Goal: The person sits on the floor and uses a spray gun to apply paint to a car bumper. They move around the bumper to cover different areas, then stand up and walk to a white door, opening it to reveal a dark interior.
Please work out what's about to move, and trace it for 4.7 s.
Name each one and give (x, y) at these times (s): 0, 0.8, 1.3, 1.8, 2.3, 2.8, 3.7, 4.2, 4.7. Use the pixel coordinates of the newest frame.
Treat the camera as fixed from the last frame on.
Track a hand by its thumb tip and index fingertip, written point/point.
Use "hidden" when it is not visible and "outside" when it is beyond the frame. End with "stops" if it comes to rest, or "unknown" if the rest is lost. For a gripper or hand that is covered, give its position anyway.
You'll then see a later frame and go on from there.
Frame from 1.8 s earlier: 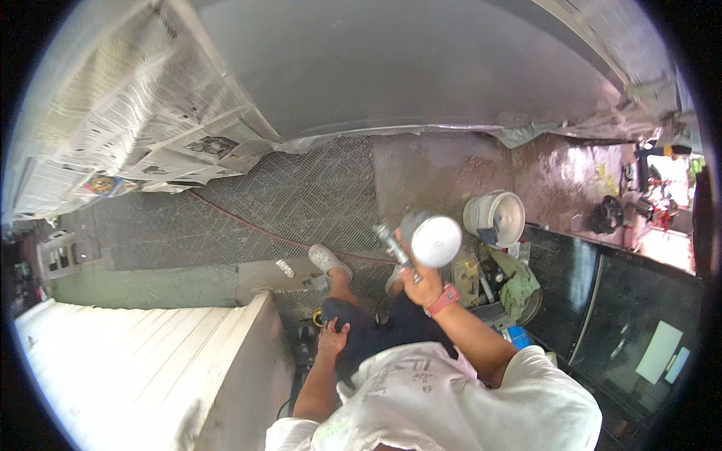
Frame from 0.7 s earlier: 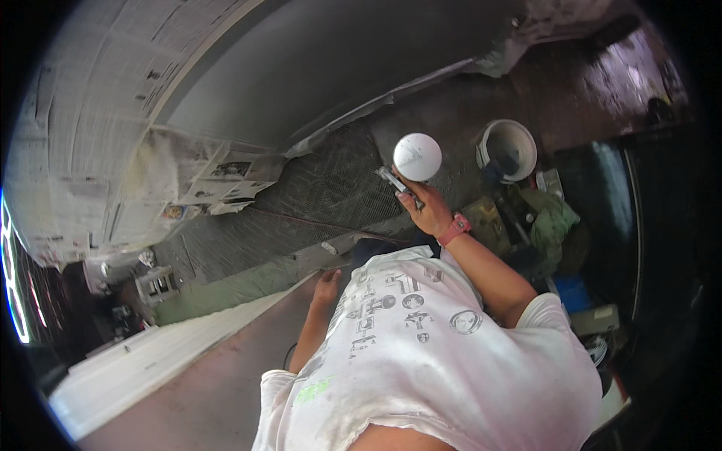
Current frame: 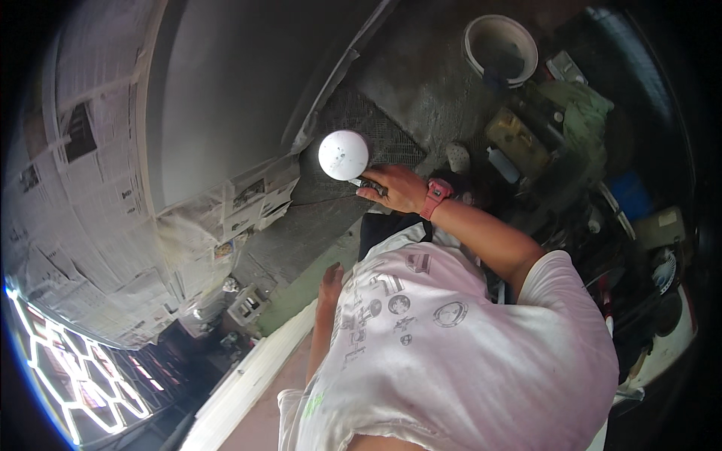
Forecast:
silver spray gun with paint cup: (347, 162) (397, 157) (391, 149) (379, 145) (384, 148) (393, 154) (298, 166) (290, 170) (283, 134)
left hand: (340, 268)/(337, 264) (356, 230)/(349, 220) (354, 235)/(348, 225) (392, 263)/(392, 262) (409, 253)/(410, 252) (402, 242)/(403, 241) (371, 190)/(376, 178) (349, 191)/(354, 181) (435, 246)/(429, 238)
right hand: (359, 195)/(357, 175) (398, 186)/(402, 172) (391, 185)/(391, 166) (384, 179)/(377, 159) (393, 182)/(378, 162) (398, 187)/(386, 159) (298, 188)/(302, 166) (289, 188)/(295, 169) (287, 146)/(297, 147)

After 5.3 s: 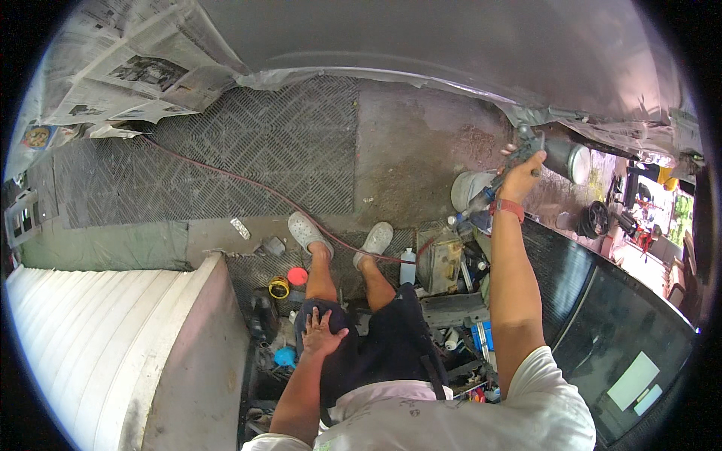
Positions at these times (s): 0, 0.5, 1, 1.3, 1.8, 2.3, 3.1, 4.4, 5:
silver spray gun with paint cup: (547, 156) (483, 125) (398, 85) (512, 126) (584, 184) (502, 123) (582, 151) (541, 62) (626, 183)
right hand: (543, 150)/(521, 145) (480, 133)/(450, 128) (399, 113)/(354, 121) (510, 143)/(473, 138) (585, 180)/(560, 167) (495, 145)/(455, 132) (581, 169)/(551, 142) (542, 113)/(456, 62) (625, 191)/(599, 168)

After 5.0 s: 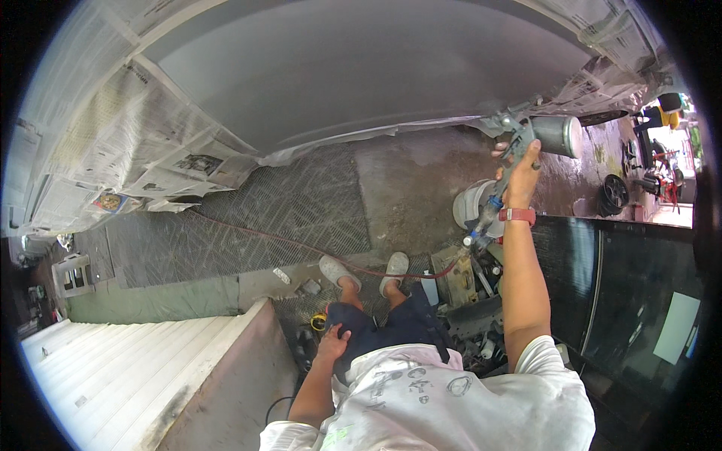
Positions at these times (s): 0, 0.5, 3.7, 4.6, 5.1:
silver spray gun with paint cup: (539, 134) (509, 181) (472, 239) (392, 219) (423, 231)
right hand: (537, 140)/(511, 136) (490, 193)/(476, 190) (453, 264)/(456, 235) (369, 259)/(368, 217) (390, 257)/(400, 223)

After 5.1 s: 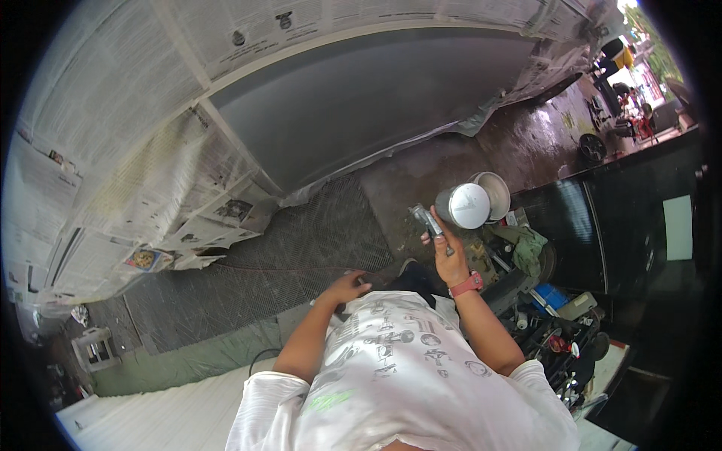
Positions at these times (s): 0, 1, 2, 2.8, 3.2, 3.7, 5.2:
silver spray gun with paint cup: (452, 210) (479, 210) (510, 197) (451, 217) (515, 197) (431, 229) (478, 196)
left hand: (369, 287)/(362, 272) (323, 288)/(315, 286) (342, 292)/(332, 291) (352, 298)/(344, 298) (347, 297)/(339, 296) (357, 296)/(350, 297) (399, 333)/(379, 328)
right hand: (435, 234)/(433, 210) (461, 230)/(461, 217) (490, 212)/(490, 192) (447, 242)/(434, 222) (503, 207)/(497, 191) (432, 255)/(417, 236) (467, 212)/(465, 201)

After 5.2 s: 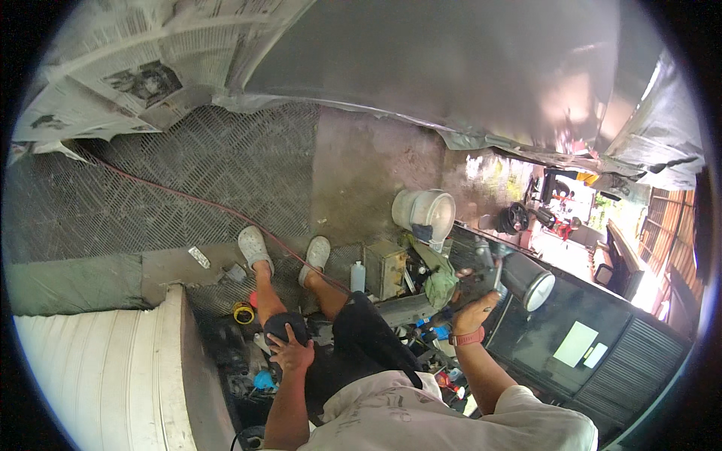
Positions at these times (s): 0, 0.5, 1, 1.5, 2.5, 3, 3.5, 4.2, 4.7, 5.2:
silver spray gun with paint cup: (514, 277) (486, 268) (521, 265) (466, 251) (531, 261) (514, 256) (437, 257) (522, 249) (489, 244) (528, 223)
left hand: (312, 342)/(284, 324) (297, 339)/(284, 332) (292, 329)/(278, 325) (291, 326)/(275, 318) (299, 325)/(280, 317) (295, 332)/(279, 325) (289, 334)/(274, 327) (290, 334)/(275, 326) (294, 328)/(280, 321) (297, 334)/(282, 328)
right hand: (501, 290)/(486, 263) (480, 302)/(451, 264) (510, 276)/(500, 252) (448, 284)/(451, 261) (516, 292)/(514, 263) (501, 264)/(504, 244) (428, 300)/(415, 273) (515, 249)/(513, 233) (473, 283)/(462, 253) (516, 238)/(503, 218)

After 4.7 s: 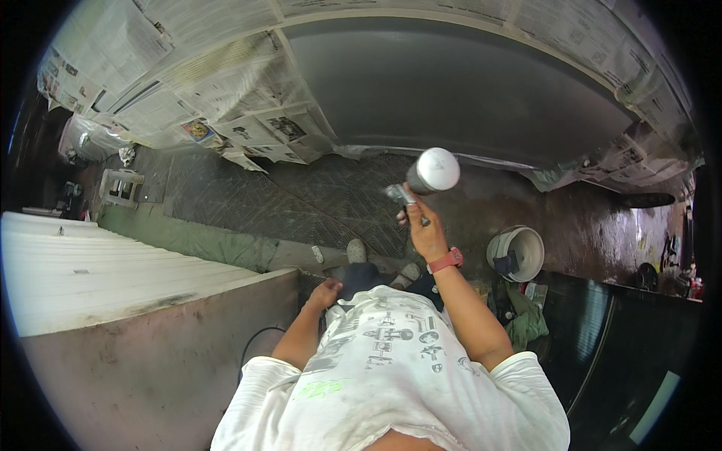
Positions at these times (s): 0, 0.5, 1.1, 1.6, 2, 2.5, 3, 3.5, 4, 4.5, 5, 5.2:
silver spray gun with paint cup: (425, 177) (510, 178) (522, 178) (423, 139) (567, 197) (486, 189) (412, 171) (552, 221) (412, 169) (512, 151) (550, 213) (490, 186)
left hand: (340, 285)/(336, 283) (341, 291)/(336, 290) (351, 280)/(346, 278) (342, 286)/(338, 283) (340, 286)/(337, 285) (336, 283)/(333, 282) (326, 297)/(321, 296) (329, 287)/(325, 286) (330, 281)/(326, 278) (330, 289)/(326, 288) (332, 283)/(329, 282) (332, 283)/(327, 282)
right hand: (410, 204)/(407, 186) (491, 190)/(485, 181) (503, 191)/(487, 188) (414, 166)/(402, 150) (550, 197)/(535, 187) (459, 206)/(466, 186) (398, 196)/(398, 184) (529, 211)/(533, 205) (396, 197)/(392, 180) (489, 163)/(479, 153) (529, 211)/(527, 203) (466, 200)/(469, 184)

